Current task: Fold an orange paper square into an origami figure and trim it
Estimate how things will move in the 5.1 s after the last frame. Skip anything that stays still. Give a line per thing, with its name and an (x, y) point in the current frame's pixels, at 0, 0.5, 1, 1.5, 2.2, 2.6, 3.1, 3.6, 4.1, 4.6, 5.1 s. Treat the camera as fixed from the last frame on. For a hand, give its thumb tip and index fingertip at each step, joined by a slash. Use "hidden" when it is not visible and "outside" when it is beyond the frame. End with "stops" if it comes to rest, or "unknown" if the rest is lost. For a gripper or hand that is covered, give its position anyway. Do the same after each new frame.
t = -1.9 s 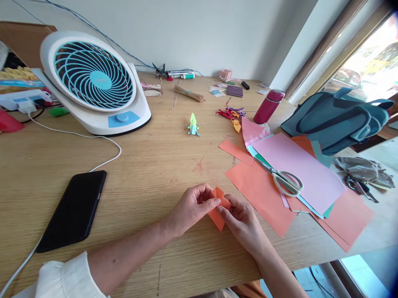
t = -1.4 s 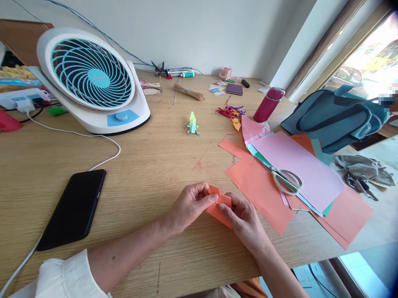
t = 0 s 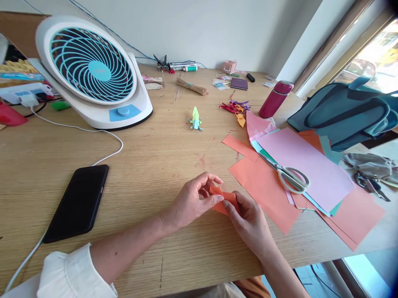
left hand: (223, 196)/(221, 187) (219, 187)/(214, 179) (218, 200)/(221, 184) (216, 200)/(221, 184) (216, 202)/(220, 187) (215, 197)/(222, 186) (215, 198)/(216, 201) (216, 198)/(221, 200) (211, 199)/(217, 204) stops
right hand: (224, 201)/(233, 214) (225, 200)/(232, 213) (225, 201)/(227, 209) (224, 203)/(228, 211) (224, 203)/(226, 210) (228, 201)/(230, 210) (229, 205)/(225, 203) (233, 207)/(223, 205) (230, 206)/(221, 207) (237, 203)/(229, 200) (229, 204)/(229, 200)

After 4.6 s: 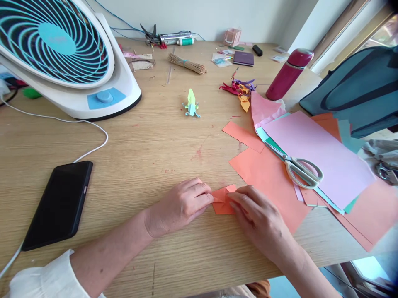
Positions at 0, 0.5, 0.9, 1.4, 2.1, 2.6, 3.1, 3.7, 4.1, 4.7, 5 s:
folded orange origami paper: (224, 199) (222, 204) (223, 208) (220, 203) (219, 206) (219, 207) (219, 206) (219, 205) (219, 205) stops
right hand: (238, 203)/(228, 199) (229, 203)/(229, 199) (233, 203)/(229, 207) (230, 207)/(218, 202) (225, 205)/(221, 212) (226, 204)/(222, 213) (227, 207)/(224, 217) (225, 205)/(224, 214) (227, 205)/(224, 215) (229, 209)/(218, 212) (234, 224)/(215, 209)

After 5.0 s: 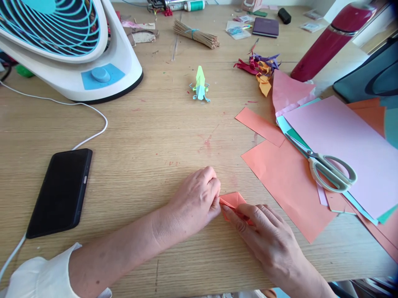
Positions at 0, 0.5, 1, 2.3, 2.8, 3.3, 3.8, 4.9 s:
left hand: (212, 192)/(214, 201) (212, 193)/(214, 201) (213, 193)/(214, 200) (222, 198)/(224, 205) (222, 198)/(224, 204) (215, 195)/(218, 202) (216, 190)/(216, 200) (212, 208)/(226, 199)
right hand: (246, 228)/(224, 209) (247, 229)/(226, 207) (244, 226)/(225, 205) (244, 214)/(232, 214) (245, 218)/(231, 211) (245, 231)/(228, 207) (245, 232)/(226, 207) (245, 224)/(225, 202)

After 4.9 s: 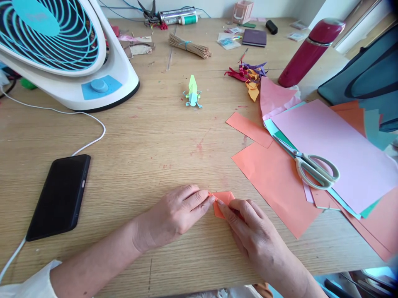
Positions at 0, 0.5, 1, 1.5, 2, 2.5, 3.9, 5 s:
folded orange origami paper: (223, 203) (223, 202) (223, 204) (223, 203) (224, 205) (229, 205) (233, 211) (219, 196)
left hand: (202, 207)/(216, 199) (201, 208)/(216, 199) (198, 207)/(216, 198) (195, 208)/(214, 197) (200, 200)/(215, 196) (216, 192)/(218, 196) (219, 197)/(220, 197) (209, 177)/(212, 169)
right hand: (235, 222)/(215, 202) (234, 219)/(213, 204) (232, 220)/(212, 200) (235, 226)/(216, 207) (238, 208)/(228, 198) (235, 204)/(227, 193) (233, 203)/(230, 200) (215, 194)/(212, 178)

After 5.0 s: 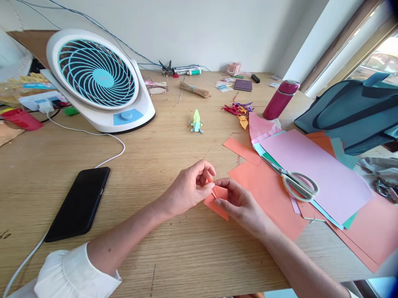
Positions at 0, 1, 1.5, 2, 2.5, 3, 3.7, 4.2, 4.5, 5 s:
folded orange origami paper: (218, 201) (219, 196) (220, 192) (221, 192) (221, 195) (219, 199) (218, 202) (218, 198) (225, 185) (227, 203)
left hand: (210, 185)/(212, 178) (222, 189)/(215, 192) (223, 188)/(219, 193) (222, 189)/(219, 195) (220, 190)/(215, 198) (226, 189)/(215, 197) (224, 185)/(214, 196) (221, 177)/(222, 185) (229, 190)/(222, 188) (219, 198)/(228, 201)
right hand: (215, 198)/(212, 187) (221, 190)/(222, 184) (219, 192)/(219, 196) (219, 197)/(222, 203) (219, 197)/(222, 206) (217, 197)/(222, 206) (216, 198)/(223, 208) (219, 194)/(223, 203) (227, 189)/(221, 192) (230, 196)/(220, 193)

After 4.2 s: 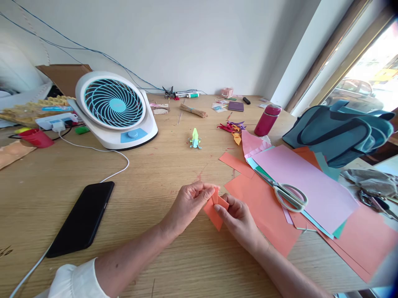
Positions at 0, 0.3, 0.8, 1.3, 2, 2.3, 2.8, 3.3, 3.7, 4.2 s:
folded orange origami paper: (215, 208) (221, 195) (222, 212) (220, 211) (219, 198) (219, 201) (220, 213) (219, 217) (217, 219) (213, 215)
left hand: (216, 188)/(218, 196) (225, 201)/(219, 199) (215, 208)/(223, 209) (214, 208)/(219, 211) (211, 202)/(216, 203) (217, 209)/(222, 199) (221, 201)/(218, 194) (218, 196)/(217, 200) stops
right hand: (216, 204)/(220, 214) (222, 199)/(218, 203) (225, 206)/(216, 203) (225, 205)/(216, 201) (219, 200)/(217, 204) (224, 196)/(221, 203) (222, 198)/(219, 204) (217, 202)/(216, 204) (216, 203)/(219, 207) (220, 200)/(221, 202)

